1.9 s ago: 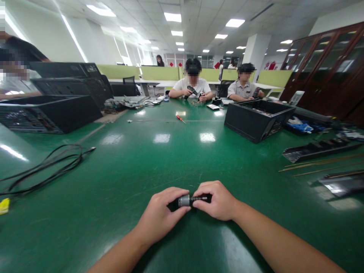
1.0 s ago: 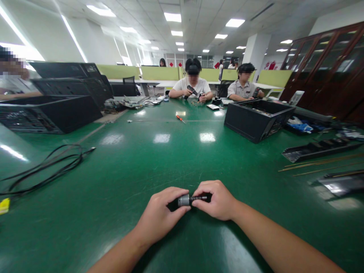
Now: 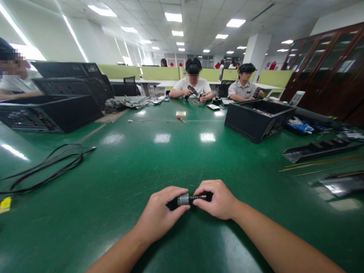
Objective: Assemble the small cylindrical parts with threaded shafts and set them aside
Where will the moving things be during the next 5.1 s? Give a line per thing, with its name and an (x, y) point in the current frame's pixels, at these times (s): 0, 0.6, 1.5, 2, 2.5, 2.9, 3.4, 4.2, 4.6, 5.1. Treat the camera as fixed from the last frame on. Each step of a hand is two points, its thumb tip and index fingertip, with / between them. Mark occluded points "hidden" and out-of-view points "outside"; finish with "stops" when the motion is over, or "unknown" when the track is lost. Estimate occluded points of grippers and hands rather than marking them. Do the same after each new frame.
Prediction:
small dark red coil spring: (198, 197) (199, 196) (200, 195) (200, 195) (202, 194) (202, 194) (203, 193) (204, 192) stops
left hand: (187, 205)/(190, 194) (186, 204)/(189, 193) (185, 203)/(188, 192) (185, 202)/(187, 191) (184, 203)/(187, 191) (184, 202)/(187, 191) (184, 201)/(186, 190) stops
right hand: (195, 202)/(195, 200) (196, 202)/(196, 199) (196, 201)/(197, 199) (197, 200)/(198, 199) (198, 199)/(199, 198) (198, 199)/(200, 198) (199, 198)/(200, 197) (200, 197)/(202, 197) stops

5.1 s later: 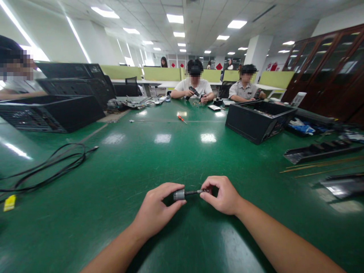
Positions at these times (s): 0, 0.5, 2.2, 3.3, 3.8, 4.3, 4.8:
metal cylinder part with threaded shaft: (180, 195) (179, 194) (17, 265) (17, 265) (108, 232) (159, 214) (192, 202)
small dark red coil spring: (206, 190) (207, 189) (199, 219) hidden hidden hidden (204, 201)
left hand: (183, 200)/(185, 189) (183, 199)/(184, 188) (190, 235)/(199, 215) unknown
right hand: (202, 195)/(203, 195) (202, 194)/(204, 194) (203, 232)/(195, 223) (201, 222)/(190, 208) (200, 223)/(190, 209) (199, 210)/(192, 192) (209, 180)/(205, 177)

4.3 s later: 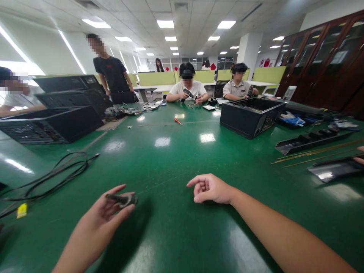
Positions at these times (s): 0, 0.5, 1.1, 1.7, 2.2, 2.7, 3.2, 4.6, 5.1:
metal cylinder part with threaded shaft: (158, 207) (188, 195) (185, 192) (186, 193) (186, 193) (185, 192) (184, 192) (183, 191) (182, 190)
small dark red coil spring: hidden (199, 194) (196, 190) (197, 190) (197, 190) (197, 190) (197, 189) (199, 187) (200, 186)
right hand: (195, 202)/(188, 187) (204, 175)/(200, 173) (195, 197)/(192, 187) (194, 196)/(193, 193) (194, 195)/(194, 193) (194, 194)/(194, 192) (195, 194)/(195, 192) (197, 192)/(197, 190) (198, 190)/(198, 189)

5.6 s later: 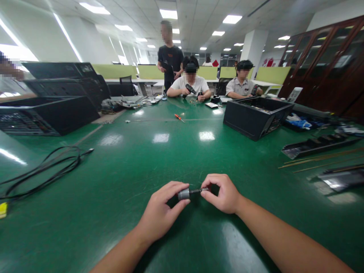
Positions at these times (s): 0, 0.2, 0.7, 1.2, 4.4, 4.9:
metal cylinder part with threaded shaft: (184, 194) (184, 194) (183, 193) (183, 193) (14, 266) (73, 227)
right hand: (203, 193)/(203, 194) (203, 193)/(204, 194) (203, 192)/(204, 193) (204, 191)/(205, 193) (205, 205)/(193, 197) (204, 206)/(193, 197)

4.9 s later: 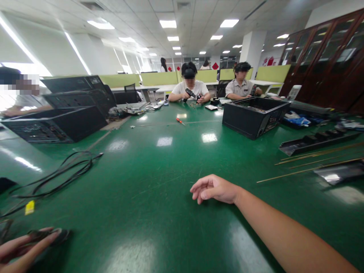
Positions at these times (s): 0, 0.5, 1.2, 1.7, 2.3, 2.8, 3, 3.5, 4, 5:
metal cylinder part with threaded shaft: (90, 216) (113, 202) (183, 196) (185, 195) (185, 196) (185, 196) (185, 196) (185, 196) stops
small dark red coil spring: hidden (102, 200) (195, 193) (196, 193) stops

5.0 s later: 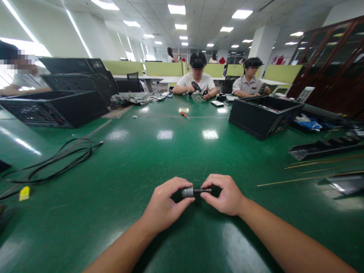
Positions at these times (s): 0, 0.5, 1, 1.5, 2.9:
small dark red coil spring: (204, 190) (205, 189) (207, 187) (209, 186) (212, 184)
right hand: (203, 195)/(203, 193) (204, 194)/(203, 192) (205, 192)/(205, 190) (207, 191)/(207, 190) (210, 188)/(210, 188)

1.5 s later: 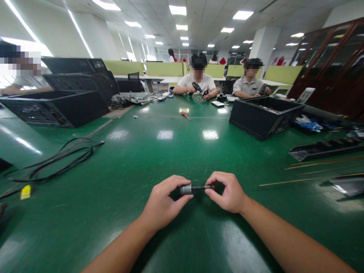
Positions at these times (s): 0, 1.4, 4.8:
right hand: (207, 191)/(207, 190) (210, 189)/(210, 188) (206, 202)/(196, 196)

